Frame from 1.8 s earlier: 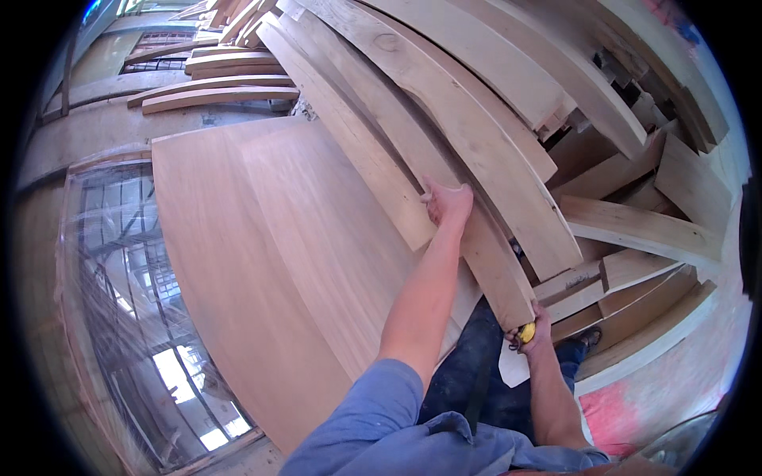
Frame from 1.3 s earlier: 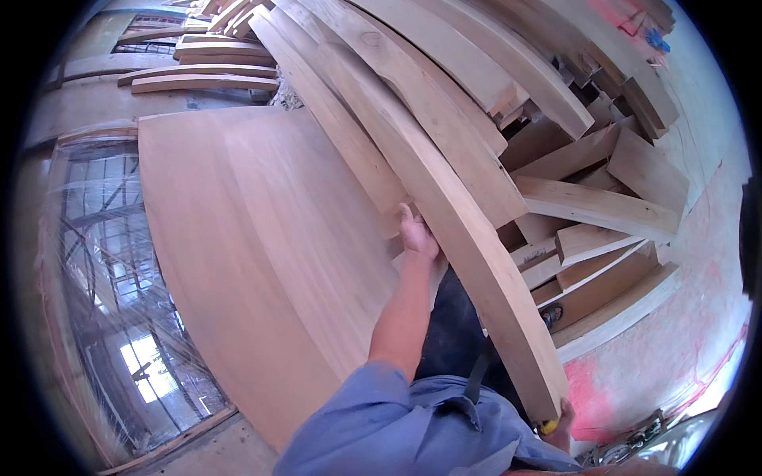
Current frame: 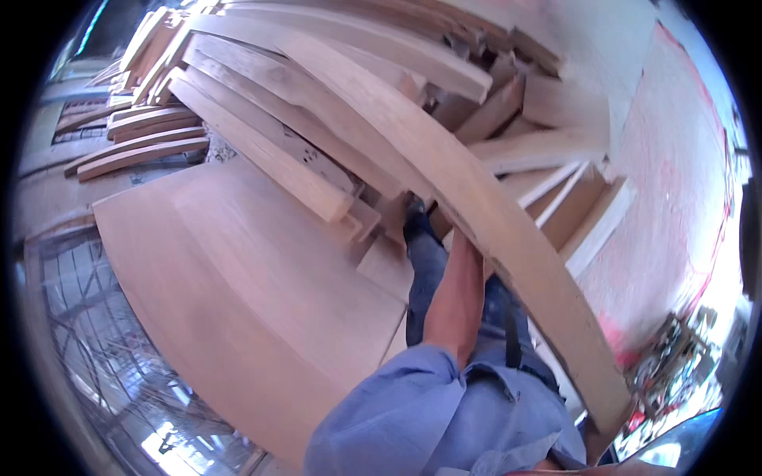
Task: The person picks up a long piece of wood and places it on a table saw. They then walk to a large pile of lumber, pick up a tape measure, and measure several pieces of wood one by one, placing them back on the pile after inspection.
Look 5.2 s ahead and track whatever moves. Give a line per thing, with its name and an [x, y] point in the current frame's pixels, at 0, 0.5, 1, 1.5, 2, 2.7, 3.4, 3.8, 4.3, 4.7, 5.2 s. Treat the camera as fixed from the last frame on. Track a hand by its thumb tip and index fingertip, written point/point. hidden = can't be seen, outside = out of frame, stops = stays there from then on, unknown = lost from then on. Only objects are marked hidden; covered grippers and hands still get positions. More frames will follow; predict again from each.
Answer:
long smooth wooden beam: [446, 173] [498, 212] [509, 229] [503, 222] [447, 165] [397, 166] [410, 159] [416, 168] [432, 184] [440, 191] [425, 175]
yellow tape measure: hidden hidden hidden hidden hidden [582, 366] [569, 334] [573, 335] [574, 340] stops
left hand: [447, 166]/[471, 152] [466, 179]/[485, 175] [463, 190]/[479, 181] [463, 191]/[486, 184] [445, 194]/[466, 178] [402, 179]/[402, 178] [425, 184]/[421, 182] [427, 186]/[428, 186] [438, 206]/[443, 203] [447, 217]/[451, 207] [455, 219]/[456, 206]
right hand: [605, 398]/[633, 384] [590, 392]/[628, 373] [581, 382]/[619, 360] [584, 369]/[614, 349] [587, 387]/[618, 366] [589, 342]/[579, 329] [579, 297]/[558, 302] [586, 304]/[564, 311] [581, 309]/[570, 321] [578, 309]/[568, 324] [579, 315]/[569, 317]

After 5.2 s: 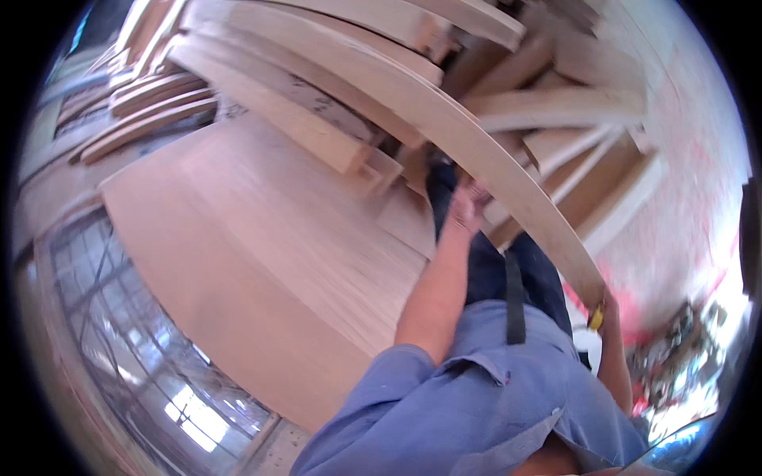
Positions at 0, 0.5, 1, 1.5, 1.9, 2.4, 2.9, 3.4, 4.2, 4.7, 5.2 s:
long smooth wooden beam: [446, 129] [415, 96] [416, 85] [428, 94] [425, 93] [437, 106] [449, 118] [450, 121] [473, 143] [487, 163] [458, 128]
yellow tape measure: [596, 319] [602, 307] [606, 297] [598, 296] [582, 319] [608, 297] [596, 304] [588, 313] [571, 326] stops
left hand: [483, 177]/[483, 163] [489, 181]/[484, 160] [499, 168]/[480, 167] [496, 170]/[491, 166] [498, 177]/[491, 166] [509, 168]/[499, 163] [517, 167]/[479, 184] [510, 167]/[475, 167] [488, 188]/[484, 170] [503, 200]/[479, 174] [535, 229]/[497, 206]
right hand: [606, 288]/[595, 289] [610, 280]/[603, 279] [597, 271]/[592, 288] [586, 272]/[584, 284] [584, 290]/[582, 284] [606, 266]/[602, 268] [583, 282]/[580, 292] [583, 292]/[574, 285] [585, 298]/[579, 297] [582, 294]/[579, 294] [585, 301]/[577, 296]

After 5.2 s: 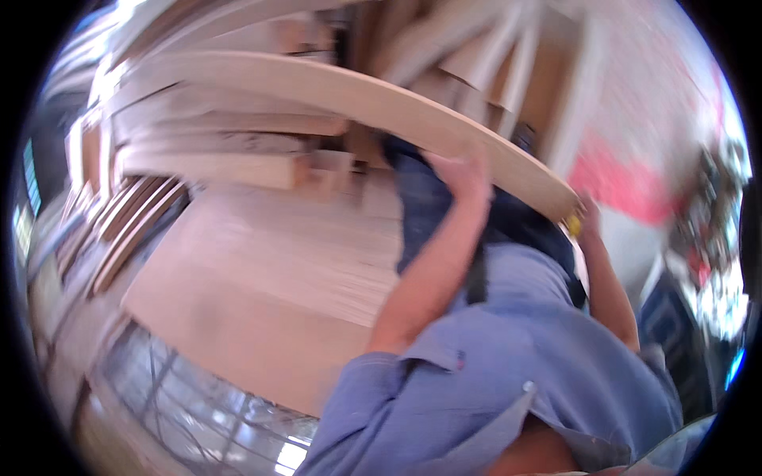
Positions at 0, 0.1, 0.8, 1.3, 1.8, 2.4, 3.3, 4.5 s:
long smooth wooden beam: [351, 95] [347, 89] [303, 77] [303, 84] [307, 95] [350, 100] [297, 92] [276, 89]
yellow tape measure: [574, 224] [575, 223] [578, 216] [592, 213] [586, 212] [593, 203] [573, 174] [587, 158]
left hand: [472, 146]/[423, 144] [475, 144]/[425, 145] [399, 89]/[351, 125] [390, 100]/[350, 126] [378, 124]/[349, 118] [386, 114]/[367, 113] [332, 72]/[288, 108] [277, 87]/[275, 115]
right hand: [581, 194]/[571, 191] [585, 191]/[567, 192] [572, 179]/[556, 186] [588, 185]/[574, 184] [578, 180]/[563, 180] [585, 169]/[573, 173] [558, 137]/[545, 142] [571, 129]/[571, 109]

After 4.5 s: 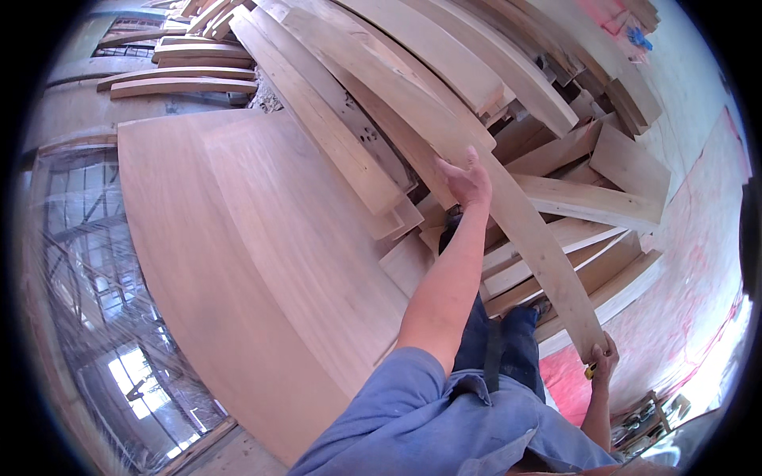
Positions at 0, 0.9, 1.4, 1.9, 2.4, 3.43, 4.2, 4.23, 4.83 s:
long smooth wooden beam: [458, 140] [468, 152] [479, 169] [486, 182] [503, 199] [470, 181] [469, 137] [471, 137] [475, 140]
yellow tape measure: [589, 371] [590, 374] [590, 373] [590, 369] [588, 365] [584, 363] [554, 385] [553, 385] [546, 384]
left hand: [470, 148]/[437, 157] [469, 154]/[440, 159] [447, 163]/[453, 158] [441, 166]/[455, 166] [451, 170]/[436, 157] [428, 170]/[416, 153] [464, 157]/[460, 164] stops
right hand: [596, 349]/[604, 334] [598, 351]/[604, 336] [596, 350]/[604, 337] [595, 347]/[604, 333] [593, 339]/[601, 328] [589, 340]/[599, 324] [563, 363]/[575, 351] [562, 363]/[574, 352] [560, 364]/[553, 356]

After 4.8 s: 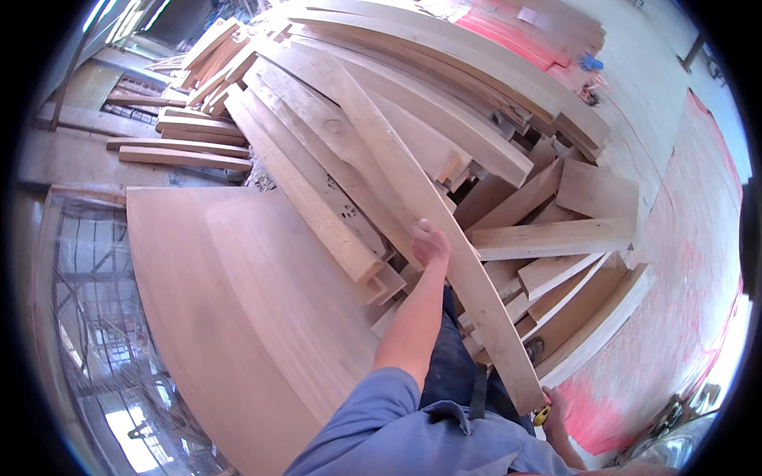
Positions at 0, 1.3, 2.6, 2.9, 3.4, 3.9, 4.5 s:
long smooth wooden beam: [423, 208] [478, 234] [423, 136] [430, 126] [450, 147] stops
yellow tape measure: [541, 415] [553, 415] [566, 276] [538, 241] [490, 282] [471, 298] [440, 322]
knotty wooden beam with a wavy edge: [357, 155] [357, 155] [357, 155] [357, 155] [370, 172] [345, 198] [353, 225]
left hand: [422, 221]/[422, 230] [463, 240]/[447, 240] [459, 182]/[448, 178] [423, 246]/[415, 252] [447, 245]/[440, 248] [400, 270]/[420, 261] [376, 285]/[393, 275]
right hand: [551, 394]/[544, 388] [570, 387]/[558, 383] [578, 230]/[565, 226] [548, 204]/[537, 211] [484, 244]/[473, 253] [452, 301]/[460, 278] [438, 287]/[433, 300]

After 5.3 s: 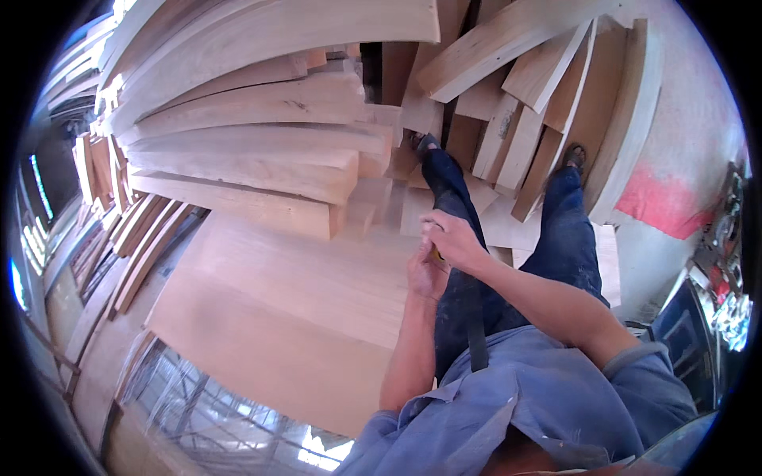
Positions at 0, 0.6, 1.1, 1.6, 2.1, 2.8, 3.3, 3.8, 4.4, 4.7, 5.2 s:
yellow tape measure: [436, 253] [464, 236] [439, 230] [441, 225] [416, 202] [237, 237] [268, 240] [468, 268] [527, 261] [532, 246] [508, 249]
wooden beam with a dark blemish: [250, 107] [250, 107] [255, 103] [229, 118] [129, 134] [180, 185] [197, 151] [254, 115] stops
left hand: [421, 239]/[436, 225] [474, 239]/[462, 225] [447, 232]/[437, 220] [446, 226]/[435, 215] [422, 201]/[409, 196] [202, 256]/[209, 229] [254, 223]/[271, 201] [457, 249]/[466, 243] [540, 258]/[520, 248] [544, 243]/[526, 233] [516, 253]/[506, 235]
right hand: [428, 228]/[428, 218] [427, 138]/[431, 114] [353, 100]/[357, 83] [334, 109]/[340, 98] [88, 207]/[121, 173] [166, 302]/[186, 212] [233, 217]/[271, 151] [472, 247]/[470, 226] [599, 246]/[601, 229] stops

